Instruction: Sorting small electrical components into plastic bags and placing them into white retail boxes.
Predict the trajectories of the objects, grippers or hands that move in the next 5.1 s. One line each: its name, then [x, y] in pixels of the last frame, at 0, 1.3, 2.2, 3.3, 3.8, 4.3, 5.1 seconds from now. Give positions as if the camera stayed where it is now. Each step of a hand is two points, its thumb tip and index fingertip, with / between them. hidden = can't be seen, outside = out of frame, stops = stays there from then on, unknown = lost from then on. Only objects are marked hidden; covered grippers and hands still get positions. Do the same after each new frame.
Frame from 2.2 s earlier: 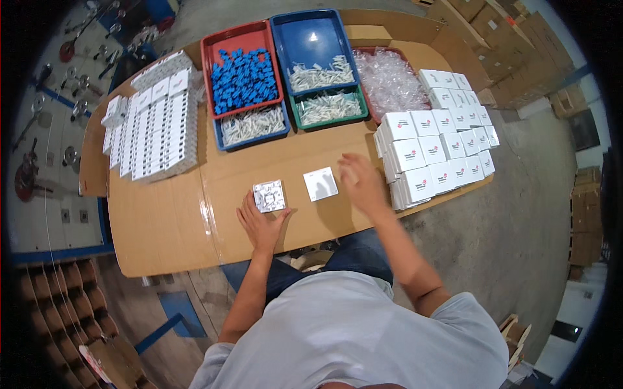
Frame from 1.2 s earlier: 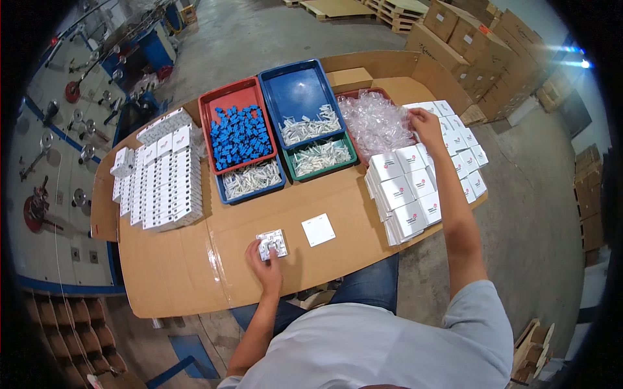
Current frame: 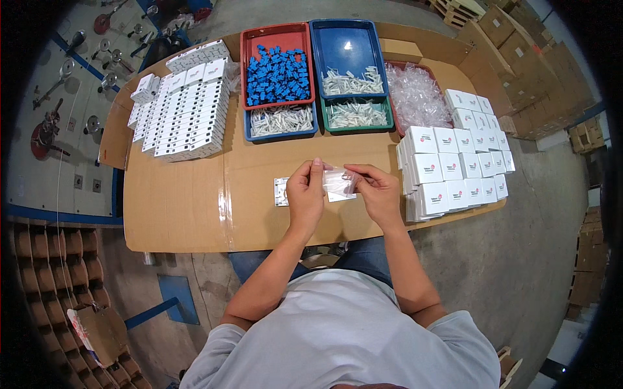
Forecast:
small clear plastic bag: [338, 180] [314, 178] [307, 178] [316, 197] [322, 205] [300, 230] [287, 222]
left hand: [324, 162]/[329, 170] [291, 168]/[301, 169] [300, 168]/[312, 164] [322, 201]/[319, 188] [331, 215]/[325, 203] [306, 233]/[301, 223] [296, 224]/[287, 213]
right hand: [352, 176]/[345, 166] [326, 197]/[321, 192] [325, 191]/[319, 191] [332, 202]/[323, 193] [334, 199]/[329, 194] [364, 83]/[365, 81] [366, 81]/[370, 81]

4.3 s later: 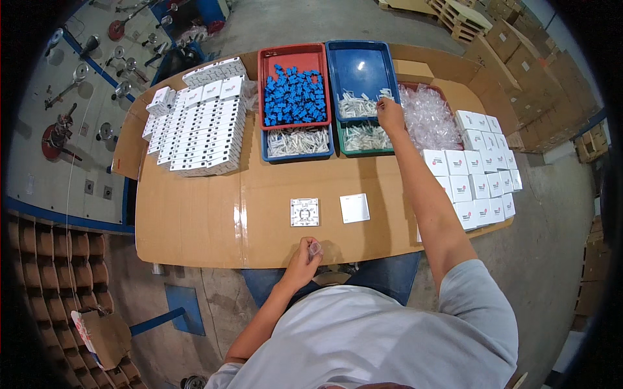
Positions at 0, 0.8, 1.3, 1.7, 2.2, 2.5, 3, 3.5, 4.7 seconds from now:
small clear plastic bag: [314, 250] [303, 242] [324, 224] [316, 227] [314, 242] [304, 245] [293, 240] [299, 230] [308, 231]
small white plastic part: hidden [382, 102] [335, 222] [317, 218] hidden hidden hidden hidden hidden
small white plastic part: hidden hidden hidden hidden hidden hidden [289, 132] [299, 202] hidden
left hand: [321, 253]/[316, 244] [312, 245]/[302, 233] [335, 229]/[324, 212] [327, 228]/[317, 213] [313, 237]/[322, 236] [307, 241]/[313, 239] [292, 236]/[302, 233] [282, 219]/[307, 216] [294, 219]/[316, 219]
right hand: [378, 106]/[379, 104] [380, 104]/[384, 104] [342, 222]/[343, 219] [324, 218]/[324, 217] [308, 149]/[308, 147] [289, 147]/[281, 145] [293, 136]/[288, 129] [301, 203]/[300, 196] [370, 141]/[372, 141]

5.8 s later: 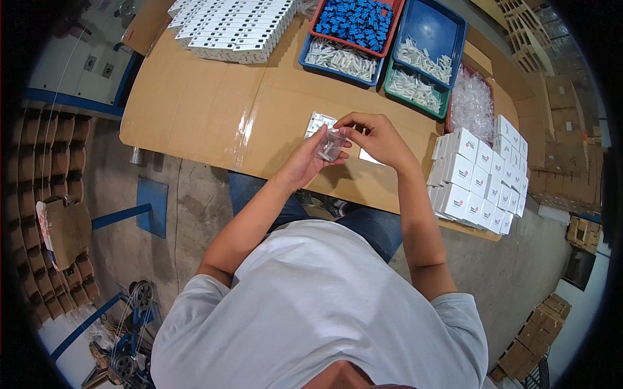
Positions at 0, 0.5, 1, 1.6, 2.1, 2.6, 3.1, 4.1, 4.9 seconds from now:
small clear plastic bag: [331, 145] [326, 147] [323, 150] [326, 143] [330, 147] [315, 147] [305, 141] [324, 145] [339, 124]
small white plastic part: hidden hidden hidden [422, 75] [337, 135] hidden hidden hidden hidden
left hand: [321, 125]/[344, 132] [316, 129]/[339, 141] [312, 131]/[335, 141] [316, 125]/[338, 134] [324, 127]/[344, 137] [303, 125]/[329, 137] [291, 123]/[318, 131] [315, 126]/[335, 134] [321, 121]/[333, 122]
right hand: [344, 135]/[338, 130] [411, 76]/[411, 73] [422, 65]/[422, 61] [425, 77]/[425, 75] [343, 137]/[340, 134] [354, 71]/[358, 72] [350, 69]/[356, 69] [334, 133]/[331, 127] [366, 116]/[362, 107]

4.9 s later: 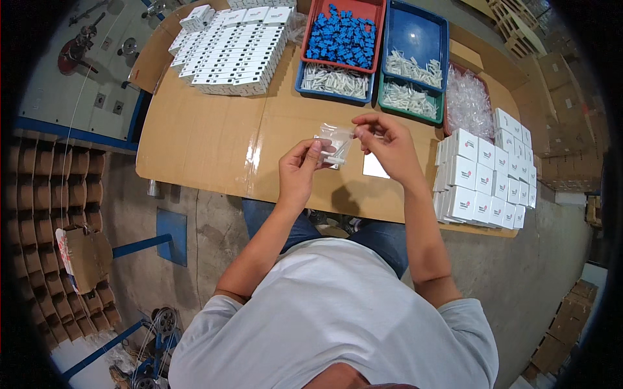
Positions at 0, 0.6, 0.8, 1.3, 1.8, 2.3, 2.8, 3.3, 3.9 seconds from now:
small clear plastic bag: [334, 144] [337, 165] [337, 159] [331, 191] [330, 188] [325, 154] [325, 156] stops
left hand: [317, 143]/[329, 143] [326, 156]/[328, 151] [328, 152]/[329, 150] [329, 180]/[329, 175] [321, 185]/[327, 184] [319, 152]/[316, 148] [315, 157]/[316, 154] [318, 171]/[318, 159] [324, 173]/[319, 160]
right hand: [356, 132]/[353, 125] [352, 158]/[350, 155] [348, 156]/[347, 153] [341, 179]/[340, 173] [338, 185]/[332, 181] [332, 154]/[333, 150] [335, 163]/[331, 157] [335, 166]/[335, 164] [339, 164]/[340, 163]

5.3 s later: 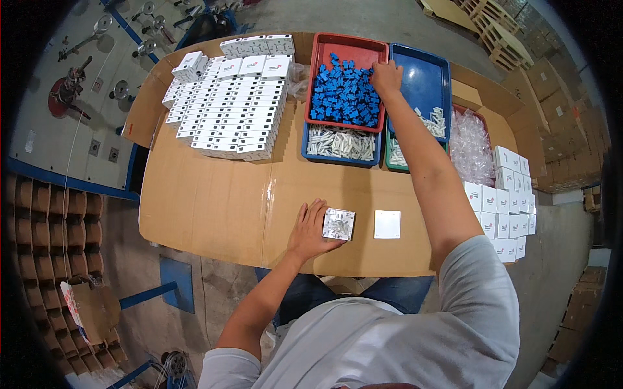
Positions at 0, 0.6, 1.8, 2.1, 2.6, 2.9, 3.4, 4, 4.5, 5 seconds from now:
white square plastic box base: [338, 225] [338, 225] [338, 225] [338, 225] [338, 225] [338, 225] [333, 223] [338, 216] [354, 232] [354, 245]
white square lid with logo: [387, 224] [387, 224] [387, 224] [387, 224] [387, 224] [387, 224] [387, 224] [388, 223] [418, 216] [415, 234]
small clear plastic bag: [338, 227] [338, 227] [338, 227] [338, 227] [338, 227] [338, 227] [337, 220] [337, 213] [350, 223] [350, 236]
small blue connector: hidden [359, 113] [331, 212] [331, 212] [331, 212] [330, 213] [331, 209] [328, 205] [353, 216] [364, 226]
right hand: [378, 73]/[376, 68] [371, 116]/[361, 99] [336, 220]/[333, 207] [335, 220]/[333, 207] [336, 217]/[334, 208] [336, 218]/[334, 209] [339, 219]/[336, 209] [385, 225]/[394, 218] [418, 213]/[421, 200] [439, 218]/[404, 199]

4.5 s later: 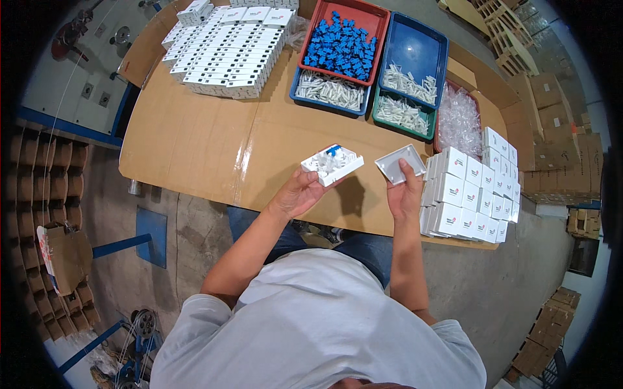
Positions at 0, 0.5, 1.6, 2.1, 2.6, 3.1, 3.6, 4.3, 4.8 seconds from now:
white square plastic box base: [332, 164] [331, 180] [323, 186] [322, 188] [324, 189] [324, 189] [323, 189] [326, 187] [329, 197]
white square lid with logo: [400, 164] [396, 175] [334, 186] [335, 187] [338, 188] [339, 188] [339, 189] [341, 189] [342, 196]
small clear plastic bag: [329, 165] [328, 180] hidden hidden hidden hidden hidden hidden hidden
small blue connector: [333, 150] [343, 163] hidden hidden hidden hidden hidden hidden hidden
left hand: [314, 174]/[334, 149] [325, 168]/[347, 155] [318, 149]/[344, 165] [320, 150]/[345, 165] [322, 151]/[347, 167] [325, 151]/[349, 167] [322, 152]/[346, 167] [314, 150]/[351, 167] [324, 156]/[355, 172]
right hand: [400, 163]/[404, 152] [421, 164]/[387, 143] [325, 216]/[322, 167] [326, 216]/[322, 170] [327, 215]/[324, 175] [329, 212]/[325, 179] [329, 214]/[325, 179] [330, 217]/[327, 170] [337, 222]/[330, 173]

